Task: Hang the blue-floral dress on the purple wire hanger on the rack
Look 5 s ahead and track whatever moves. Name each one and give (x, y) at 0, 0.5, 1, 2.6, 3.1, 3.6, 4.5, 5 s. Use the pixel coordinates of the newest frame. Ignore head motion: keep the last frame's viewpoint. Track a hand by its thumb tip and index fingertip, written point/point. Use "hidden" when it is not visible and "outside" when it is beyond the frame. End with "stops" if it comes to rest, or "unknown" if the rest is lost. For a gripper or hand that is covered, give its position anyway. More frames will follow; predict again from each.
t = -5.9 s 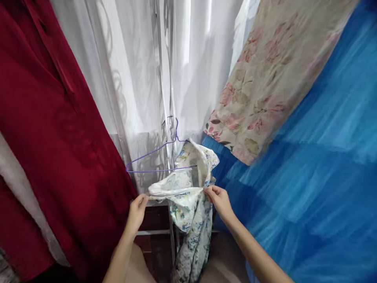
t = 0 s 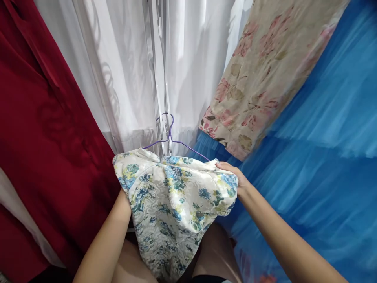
blue-floral white dress: (172, 206) (174, 203) (175, 200) hidden hidden (162, 202) (160, 202) (161, 197)

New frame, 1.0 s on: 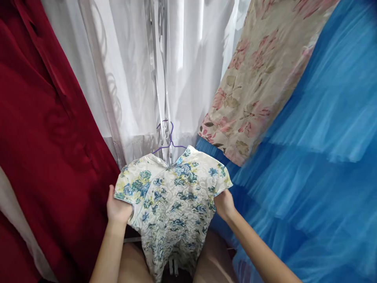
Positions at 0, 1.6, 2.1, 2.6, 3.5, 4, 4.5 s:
blue-floral white dress: (174, 204) hidden hidden (161, 207) (159, 207) (160, 202) (158, 197)
purple wire hanger: (171, 146) hidden hidden (164, 149) stops

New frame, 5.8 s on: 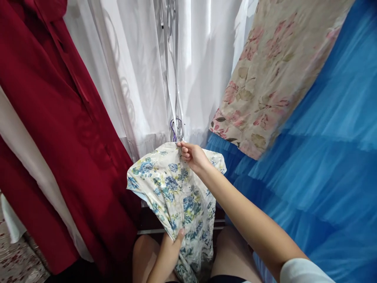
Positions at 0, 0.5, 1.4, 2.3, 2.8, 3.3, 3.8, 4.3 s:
blue-floral white dress: (180, 200) (165, 197) (180, 196) (175, 190) (188, 202) (207, 247) (218, 247) (197, 198)
left hand: (182, 233)/(182, 226) (140, 168)/(126, 168) (135, 181)/(125, 176) (158, 148)/(160, 149) (155, 189)/(153, 190) (208, 226)/(212, 230) (208, 251)/(208, 237) (180, 197)/(180, 198)
right hand: (182, 144)/(181, 146) (183, 162)/(182, 170) (174, 153)/(177, 161) (181, 176)/(184, 183) (199, 196)/(200, 204) unknown

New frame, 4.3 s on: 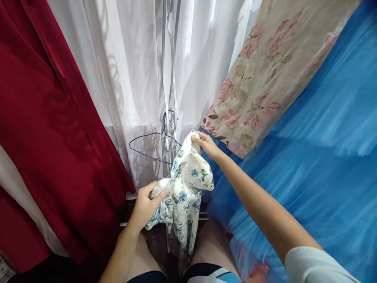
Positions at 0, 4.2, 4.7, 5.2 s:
blue-floral white dress: (184, 193) hidden (173, 191) (171, 190)
right hand: (191, 139)/(194, 142) (178, 218)/(165, 215) (185, 209)/(184, 212) (183, 208)/(183, 213)

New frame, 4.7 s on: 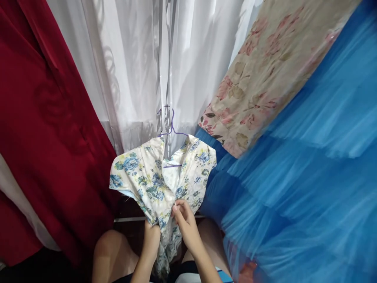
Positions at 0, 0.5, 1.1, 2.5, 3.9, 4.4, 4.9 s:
blue-floral white dress: (165, 189) (163, 188) (168, 190) (167, 185) (183, 208) (194, 234) (184, 243)
left hand: (161, 225)/(160, 212) (158, 225)/(157, 213) (162, 216)/(151, 204) (162, 192)/(163, 186) (177, 192)/(181, 195) (181, 238)/(184, 232) unknown
right hand: (176, 207)/(175, 209) (174, 205)/(174, 210) (171, 213)/(175, 225) (172, 150)/(171, 156) (187, 207)/(189, 196) unknown

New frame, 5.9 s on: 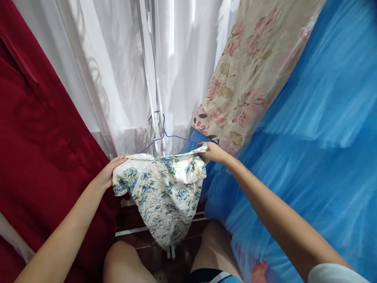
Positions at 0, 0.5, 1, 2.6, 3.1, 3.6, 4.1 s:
blue-floral white dress: (164, 193) (174, 194) (165, 198) hidden (150, 208) (157, 204) (159, 195)
purple wire hanger: (165, 140) (166, 142) (162, 141) hidden hidden (158, 144) (158, 144)
left hand: (127, 160)/(130, 157) (132, 184)/(133, 176) (90, 171)/(112, 162) unknown

